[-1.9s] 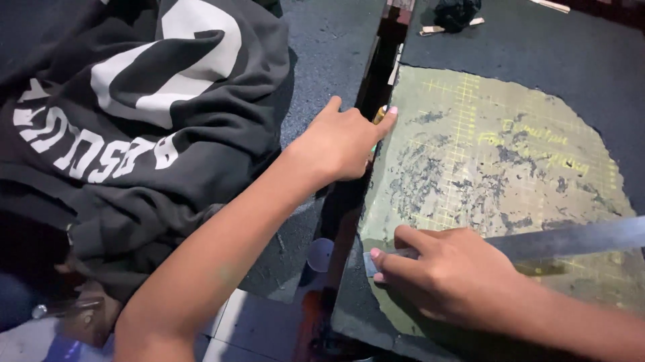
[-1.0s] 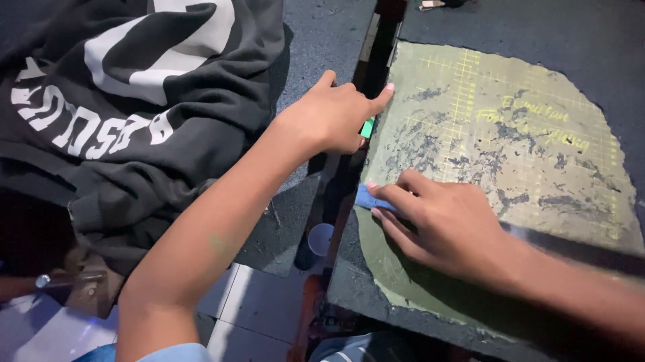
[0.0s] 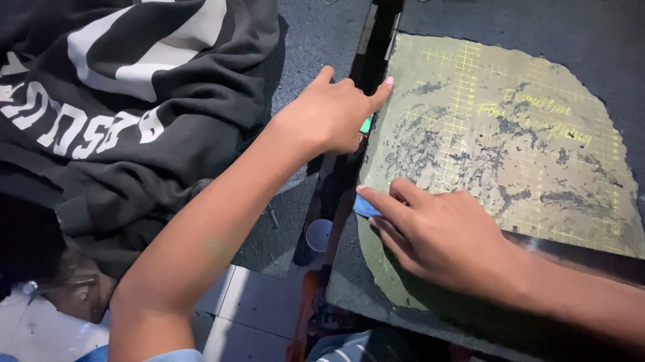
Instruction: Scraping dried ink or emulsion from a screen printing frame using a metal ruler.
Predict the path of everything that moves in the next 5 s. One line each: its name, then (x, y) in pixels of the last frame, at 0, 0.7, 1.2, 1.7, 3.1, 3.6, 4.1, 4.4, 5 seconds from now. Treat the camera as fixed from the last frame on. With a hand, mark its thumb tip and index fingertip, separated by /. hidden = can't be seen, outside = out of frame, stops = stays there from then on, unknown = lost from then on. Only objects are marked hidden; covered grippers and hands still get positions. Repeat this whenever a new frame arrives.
long steel ruler: (509, 241) (517, 246) (518, 244) (513, 233) (519, 240) (524, 259) (515, 256) (513, 241) (514, 270)
right hand: (375, 228)/(364, 191) (380, 239)/(365, 204) (376, 227)/(366, 192) (378, 210)/(369, 177) (381, 212)/(372, 176) (379, 253)/(366, 217) (375, 248)/(364, 214) (377, 222)/(363, 192) (378, 259)/(366, 227)

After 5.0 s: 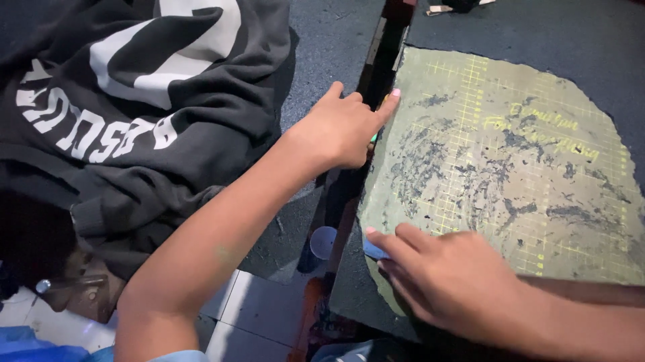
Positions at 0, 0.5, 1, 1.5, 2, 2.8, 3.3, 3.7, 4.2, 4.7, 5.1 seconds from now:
long steel ruler: (519, 283) (518, 260) (512, 265) (512, 252) (511, 240) (517, 266) (499, 216) (512, 259) (510, 265) (505, 270) (522, 216)
right hand: (382, 268)/(371, 235) (381, 246)/(366, 217) (379, 244)/(368, 213) (379, 256)/(365, 233) (381, 222)/(369, 196) (386, 259)/(373, 237) (379, 225)/(365, 195) (386, 268)/(367, 240) (382, 264)/(375, 241) (368, 253)/(363, 225) (387, 241)/(376, 217)

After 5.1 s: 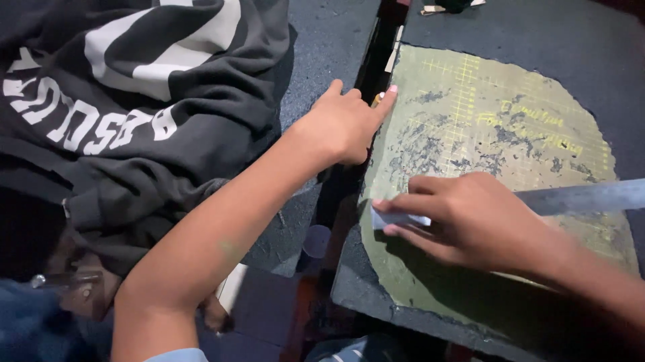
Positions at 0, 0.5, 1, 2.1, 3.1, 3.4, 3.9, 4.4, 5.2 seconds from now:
long steel ruler: (519, 204) (493, 201) (491, 194) (487, 223) (507, 225) (500, 224) (475, 228) (513, 211) (474, 222)
left hand: (358, 139)/(396, 91) (358, 170)/(396, 88) (360, 165)/(397, 88) (354, 138)/(396, 90) (357, 148)/(396, 91) (360, 150)/(396, 91) (360, 140)/(397, 90) (362, 149)/(396, 91) (357, 145)/(397, 90)
right hand: (389, 231)/(377, 208) (372, 236)/(364, 213) (378, 239)/(355, 207) (417, 253)/(366, 240) (388, 255)/(421, 253) (376, 254)/(418, 260) (374, 248)/(406, 260) (383, 231)/(419, 243) (365, 235)/(406, 251)

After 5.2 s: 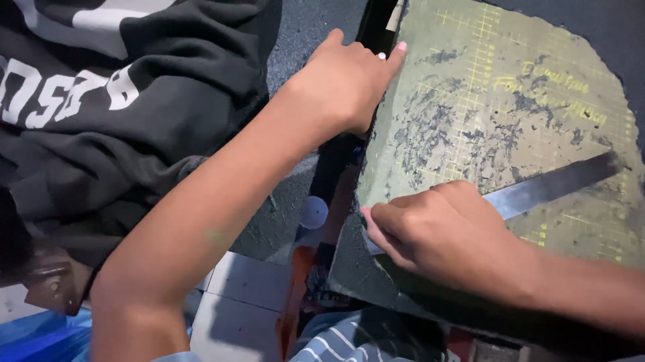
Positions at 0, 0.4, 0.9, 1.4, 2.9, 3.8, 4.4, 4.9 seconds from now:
long steel ruler: (496, 205) (498, 209) (543, 213) (521, 228) (536, 184) (501, 194) (536, 221) (542, 177)
left hand: (359, 114)/(407, 46) (361, 113)/(407, 48) (363, 113)/(408, 46) (362, 104)/(408, 44) (364, 104)/(409, 42) (362, 92)/(410, 43) (363, 106)/(406, 48) (364, 103)/(407, 45)
right hand: (370, 218)/(414, 235) (372, 215)/(411, 234) (376, 202)/(424, 231) (375, 204)/(405, 225) (414, 207)/(364, 190) (409, 214)/(364, 197) (398, 219)/(384, 196) (383, 220)/(367, 197)

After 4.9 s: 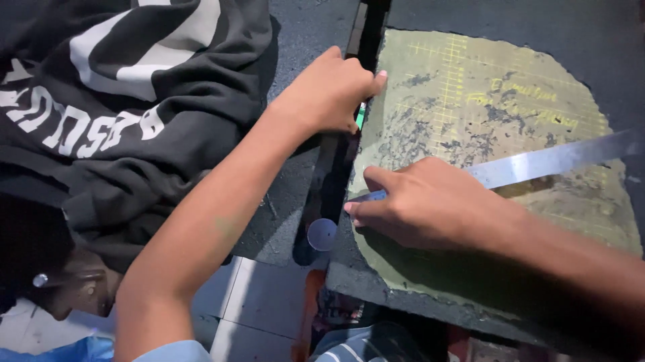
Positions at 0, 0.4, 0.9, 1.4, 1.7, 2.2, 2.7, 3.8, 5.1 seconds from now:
long steel ruler: (494, 174) (463, 181) (456, 186) (487, 163) (487, 170) (457, 186) (498, 163) (499, 173) (471, 203)
left hand: (351, 125)/(382, 75) (347, 111)/(359, 100) (345, 102)/(354, 104) (350, 123)/(380, 76) (349, 121)/(381, 77) (351, 125)/(381, 76) (350, 128)/(381, 77) (347, 120)/(383, 76) (351, 122)/(385, 74)
right hand: (365, 221)/(351, 202) (373, 218)/(349, 202) (356, 220)/(338, 204) (363, 204)/(361, 188) (355, 199)/(378, 196) (350, 192)/(369, 195) (370, 190)/(378, 176) (357, 181)/(356, 157) (349, 194)/(348, 175)

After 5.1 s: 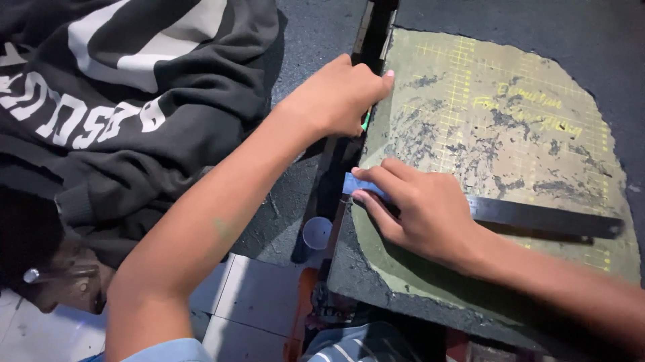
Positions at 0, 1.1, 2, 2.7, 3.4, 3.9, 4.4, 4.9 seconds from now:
long steel ruler: (482, 209) (470, 209) (465, 198) (467, 214) (454, 201) (445, 193) (458, 202) (455, 199)
left hand: (357, 121)/(394, 74) (355, 119)/(392, 73) (353, 110)/(393, 73) (354, 113)/(393, 73) (353, 106)/(390, 77) (357, 106)/(381, 93) (355, 108)/(393, 73) (354, 104)/(393, 73)
right hand: (357, 195)/(356, 176) (356, 194)/(354, 179) (352, 202)/(354, 193) (356, 195)/(352, 180) (345, 211)/(352, 203) (346, 211)/(348, 199) (355, 201)/(351, 185) (352, 209)/(352, 198)

